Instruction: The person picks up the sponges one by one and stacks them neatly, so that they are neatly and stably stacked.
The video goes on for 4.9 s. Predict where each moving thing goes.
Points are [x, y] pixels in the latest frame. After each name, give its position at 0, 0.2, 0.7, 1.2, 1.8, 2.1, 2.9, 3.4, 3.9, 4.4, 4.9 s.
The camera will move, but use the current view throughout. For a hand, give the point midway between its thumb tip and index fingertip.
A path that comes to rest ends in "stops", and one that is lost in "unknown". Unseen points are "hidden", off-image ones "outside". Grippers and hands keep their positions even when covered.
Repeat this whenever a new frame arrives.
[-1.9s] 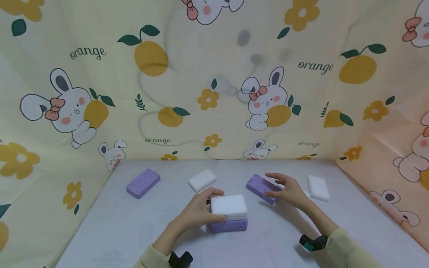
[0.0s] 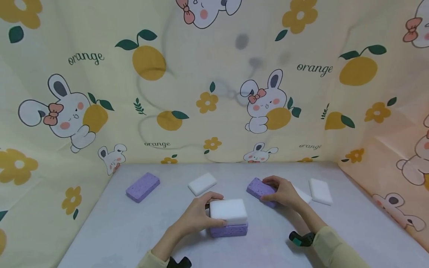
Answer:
purple sponge: [263, 192] [263, 192] [263, 192] [263, 192] [263, 192] [263, 192] [261, 194] [259, 193] [257, 192] [254, 190] [239, 198]
right hand: [267, 189] [267, 188] [267, 188] [267, 189] [267, 189] [267, 189] [266, 190] [263, 188] [260, 189] [258, 186] [243, 196]

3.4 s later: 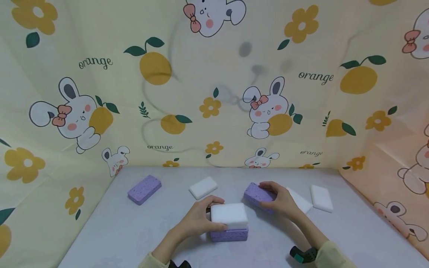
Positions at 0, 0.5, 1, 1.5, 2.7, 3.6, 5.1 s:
purple sponge: [260, 197] [258, 196] [256, 194] [240, 202] [230, 210] stops
left hand: [231, 213] [231, 214] [231, 214] [231, 213] [230, 211] [218, 196] [205, 186]
right hand: [265, 193] [261, 194] [259, 190] [244, 199] [235, 206] stops

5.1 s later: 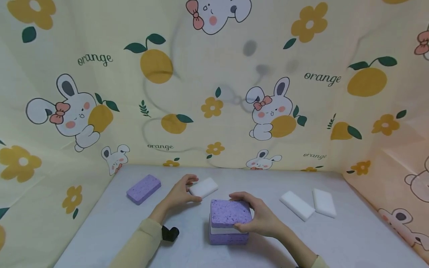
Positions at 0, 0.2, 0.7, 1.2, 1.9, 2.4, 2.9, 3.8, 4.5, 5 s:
purple sponge: [231, 213] [230, 213] [230, 213] [230, 213] [230, 212] [230, 213] [230, 213] [231, 213] [231, 220] [231, 223]
white sponge: [204, 188] [204, 188] [202, 188] [203, 188] [202, 189] [202, 189] [203, 188] [211, 188] [230, 205] [229, 207]
left hand: [205, 187] [204, 188] [204, 189] [204, 189] [204, 189] [204, 189] [203, 188] [209, 191] [226, 201] [226, 204]

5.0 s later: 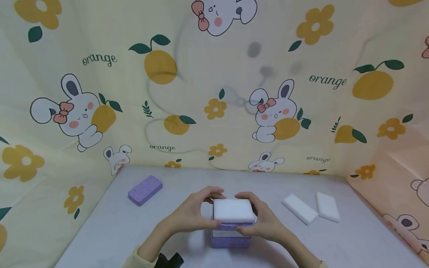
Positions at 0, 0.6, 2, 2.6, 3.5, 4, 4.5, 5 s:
right hand: [242, 212] [241, 212] [241, 212] [241, 212] [276, 196] [300, 198] [301, 202] [300, 203]

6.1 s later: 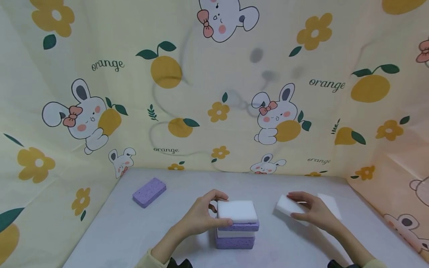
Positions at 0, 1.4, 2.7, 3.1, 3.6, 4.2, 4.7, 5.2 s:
white sponge: [237, 211] [236, 220] stops
white sponge: [292, 208] [239, 204] stops
left hand: [236, 209] [235, 209] [235, 208] [236, 209] [236, 208] [211, 206] [171, 195] [155, 193]
right hand: [294, 203] [242, 202] [240, 200] [243, 201] stops

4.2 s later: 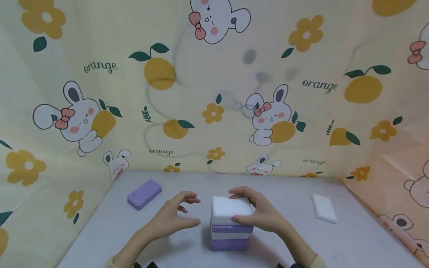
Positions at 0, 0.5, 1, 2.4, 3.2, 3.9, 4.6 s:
purple sponge: [144, 194] [144, 194] [144, 193] [145, 194] [151, 190] [161, 185] [166, 184]
left hand: [205, 208] [165, 197] [150, 195] [146, 198] [150, 192] [158, 190] [164, 188]

